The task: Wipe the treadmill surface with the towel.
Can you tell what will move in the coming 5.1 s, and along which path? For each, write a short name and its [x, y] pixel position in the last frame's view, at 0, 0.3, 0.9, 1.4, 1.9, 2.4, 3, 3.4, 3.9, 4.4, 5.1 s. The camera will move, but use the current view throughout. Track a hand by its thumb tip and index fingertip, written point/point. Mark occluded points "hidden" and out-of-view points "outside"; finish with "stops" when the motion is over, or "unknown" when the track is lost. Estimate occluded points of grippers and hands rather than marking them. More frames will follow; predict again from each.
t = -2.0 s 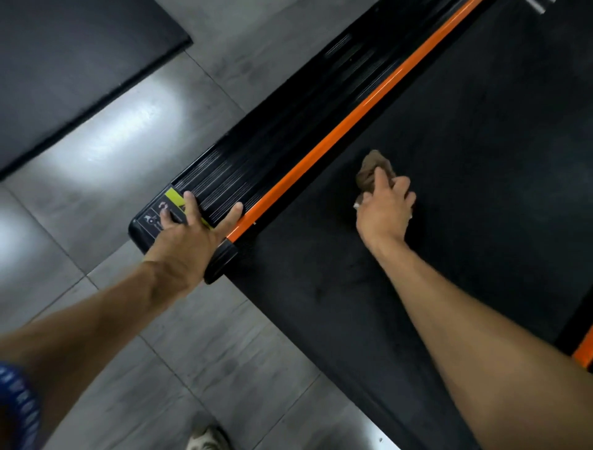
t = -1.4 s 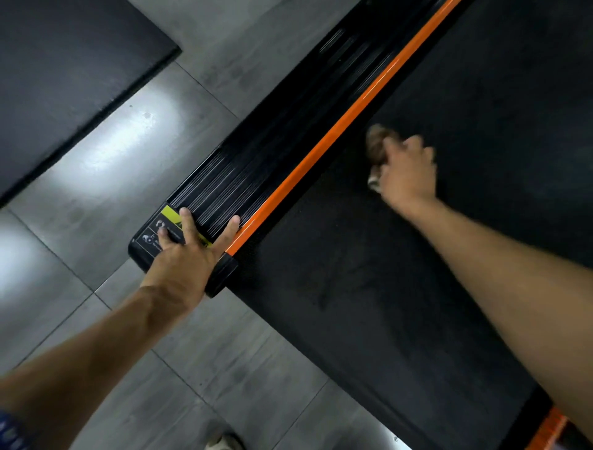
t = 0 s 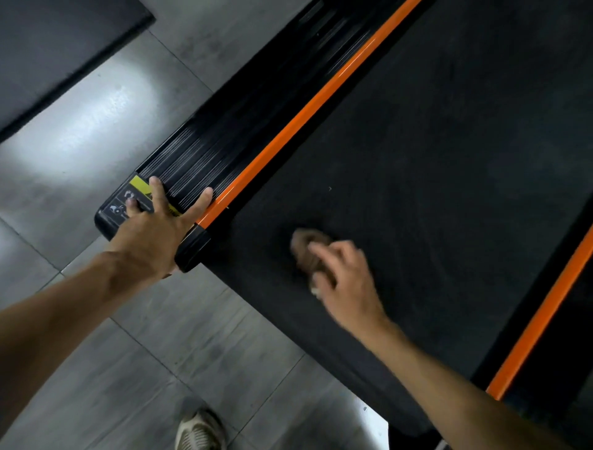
brown towel: [311, 252] [350, 170] [317, 205] [240, 233] [295, 313] [354, 355] [355, 358] [375, 387] [398, 373] [299, 297] [371, 331]
left hand: [187, 266]/[209, 182] [191, 266]/[212, 182] [193, 267]/[210, 182] [188, 266]/[211, 183] [195, 282]/[206, 230] [321, 386]/[317, 335] [332, 345]/[315, 309] [353, 379]/[352, 341] [402, 382]/[393, 353] [318, 299]/[290, 290] [377, 343]/[370, 321]
right hand: [315, 271]/[311, 242] [339, 180]/[355, 160] [307, 226]/[313, 204] [246, 259]/[240, 234] [310, 332]/[304, 302] [366, 372]/[351, 349] [361, 370]/[352, 355] [378, 399]/[370, 367] [424, 352]/[419, 345] [379, 357]/[373, 342] [402, 357]/[389, 342]

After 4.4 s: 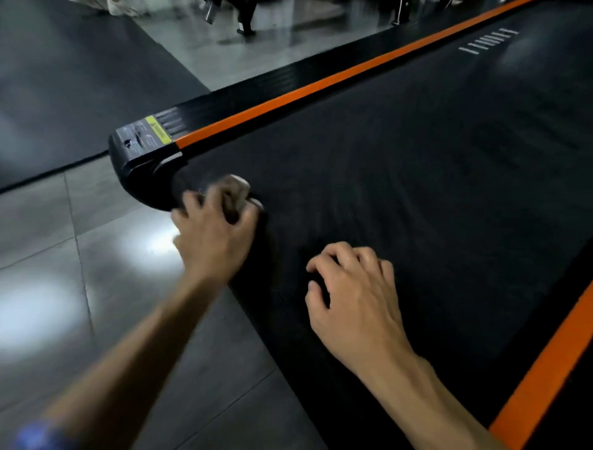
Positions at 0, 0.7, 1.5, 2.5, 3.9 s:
brown towel: [232, 197] [299, 233] [386, 393] [211, 206] outside
left hand: [251, 202]/[227, 193] [303, 246]/[302, 227] [357, 408]/[384, 383] [198, 203]/[192, 188] [292, 417]/[334, 394]
right hand: [311, 284]/[309, 271] [337, 272]/[324, 255] [382, 225]/[378, 213] [322, 265]/[317, 251] outside/[291, 425]

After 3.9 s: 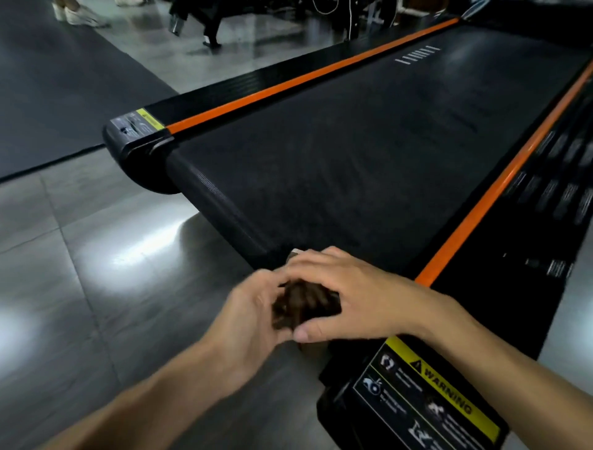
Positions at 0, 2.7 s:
brown towel: [304, 304] outside
left hand: [286, 273]/[312, 265] [172, 374]/[180, 366]
right hand: [300, 316]/[285, 288] outside/[194, 449]

